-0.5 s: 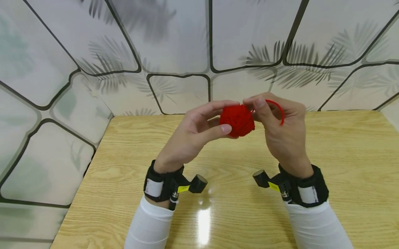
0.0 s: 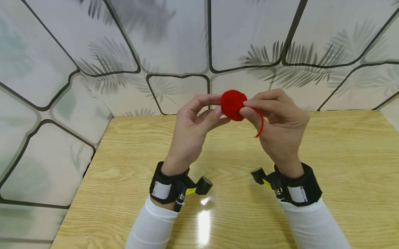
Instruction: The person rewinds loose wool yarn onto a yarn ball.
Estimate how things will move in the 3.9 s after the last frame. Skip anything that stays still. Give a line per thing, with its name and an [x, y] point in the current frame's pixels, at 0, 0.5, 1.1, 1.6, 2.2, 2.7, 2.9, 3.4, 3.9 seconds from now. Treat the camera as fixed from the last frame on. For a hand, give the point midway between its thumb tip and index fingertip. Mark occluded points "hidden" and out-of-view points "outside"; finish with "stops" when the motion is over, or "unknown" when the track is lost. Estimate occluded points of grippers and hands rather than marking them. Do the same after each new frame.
red yarn ball: [234, 105] [231, 110] [234, 111] [238, 113] [238, 112] [231, 114] [228, 118] [222, 139] [226, 151]
left hand: [222, 103] [227, 106] [226, 108] [229, 110] [228, 112] [226, 109] [225, 114] [220, 141] [219, 152]
right hand: [244, 108] [238, 112] [239, 104] [242, 105] [239, 104] [229, 116] [225, 121] [219, 142] [222, 153]

